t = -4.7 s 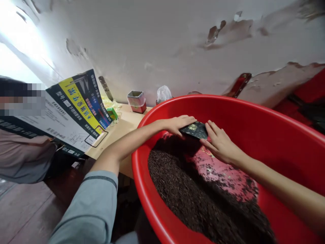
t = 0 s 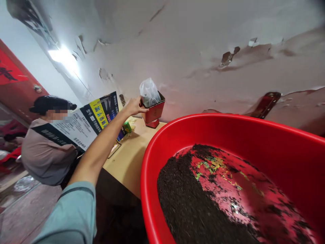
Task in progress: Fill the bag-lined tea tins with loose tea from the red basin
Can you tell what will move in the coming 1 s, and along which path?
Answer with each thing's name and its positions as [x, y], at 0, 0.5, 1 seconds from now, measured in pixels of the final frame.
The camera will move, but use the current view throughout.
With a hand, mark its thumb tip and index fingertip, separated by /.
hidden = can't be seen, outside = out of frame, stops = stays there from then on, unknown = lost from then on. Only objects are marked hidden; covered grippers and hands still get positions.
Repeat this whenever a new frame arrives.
open red tea tin lined with a plastic bag: [153, 108] [222, 157] [220, 166]
left hand: [149, 112]/[144, 104] [206, 162]/[207, 145] [219, 148]/[213, 145]

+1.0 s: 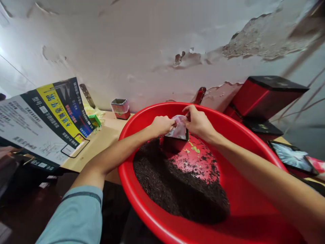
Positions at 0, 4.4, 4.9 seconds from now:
left hand: [175, 125]/[172, 124] [158, 137]/[157, 130] [156, 135]/[155, 131]
right hand: [184, 120]/[181, 116] [169, 154]/[165, 148] [154, 184]/[148, 169]

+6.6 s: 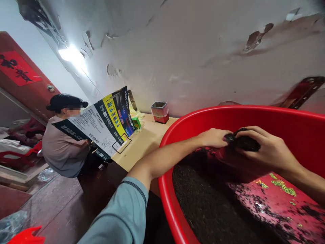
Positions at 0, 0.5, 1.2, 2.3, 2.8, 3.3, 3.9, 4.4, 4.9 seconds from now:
open red tea tin lined with a plastic bag: [241, 156] [239, 156] [241, 153] [235, 153] stops
loose dark tea leaves: [245, 142] [245, 144] [231, 229] [231, 229] [231, 229] [216, 158] [253, 136] [221, 217] [221, 217]
left hand: [230, 142]/[234, 138] [229, 141]/[234, 136] [233, 137]/[236, 136] [216, 134]/[225, 131] [218, 135]/[226, 132] [212, 134]/[222, 131] [212, 139]/[221, 132] [210, 140]/[217, 128] unknown
right hand: [237, 144]/[236, 137] [238, 145]/[232, 141] [247, 137]/[246, 139] [187, 203]/[179, 172] [190, 194]/[181, 175] [208, 165]/[204, 152] [237, 140]/[246, 133] [244, 143]/[237, 143] [193, 160]/[194, 149]

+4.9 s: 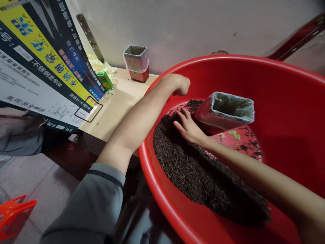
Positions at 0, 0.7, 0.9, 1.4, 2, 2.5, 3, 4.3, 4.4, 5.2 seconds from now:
loose dark tea leaves: [201, 176] [201, 176] [201, 176] [163, 126] [246, 81] [237, 103] [205, 177] [205, 177] [168, 140] [248, 94]
right hand: [173, 123]/[174, 112] [165, 118]/[161, 120] [159, 122]/[159, 121] [157, 129]/[157, 125] [218, 89]/[224, 80] [220, 103]/[224, 102] [216, 106]/[222, 90] [159, 145]/[159, 136] [162, 144]/[161, 138] [230, 98]/[236, 92]

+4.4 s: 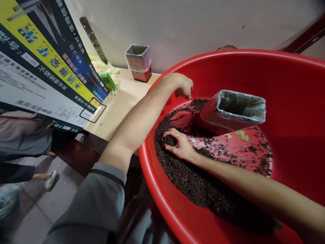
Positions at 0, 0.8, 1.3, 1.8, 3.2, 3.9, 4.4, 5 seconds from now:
open red tea tin lined with a plastic bag: [232, 113] [232, 113] [233, 115] [191, 113] [186, 110] stops
loose dark tea leaves: [170, 140] [256, 93] [205, 182] [205, 182] [190, 122] [183, 96] [185, 172] [185, 172]
left hand: [188, 102]/[193, 93] [192, 104]/[199, 88] [212, 117]/[242, 84] [196, 102]/[201, 89] [193, 85]/[190, 86] [184, 91]/[187, 89] [187, 88]/[190, 88] [187, 91]/[192, 86]
right hand: [164, 145]/[163, 139] [236, 97]/[243, 90] [235, 98]/[233, 96] [217, 128]/[213, 124] [184, 129]/[177, 121] [183, 103]/[180, 94] [204, 90]/[200, 85] [200, 110]/[201, 114]

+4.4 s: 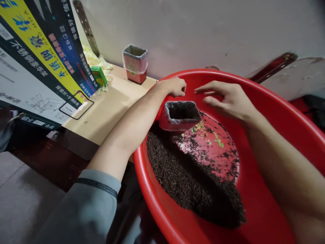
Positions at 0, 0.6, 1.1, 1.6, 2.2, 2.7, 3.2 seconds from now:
loose dark tea leaves: [188, 182] [188, 182] [188, 182] [188, 182] [188, 182] [176, 154] [207, 92]
right hand: [199, 101]/[194, 96] [189, 117]/[188, 121] [189, 148]/[185, 134] [176, 156]/[167, 147] [167, 175]/[165, 159] [168, 158]/[166, 154] [205, 94]/[205, 86]

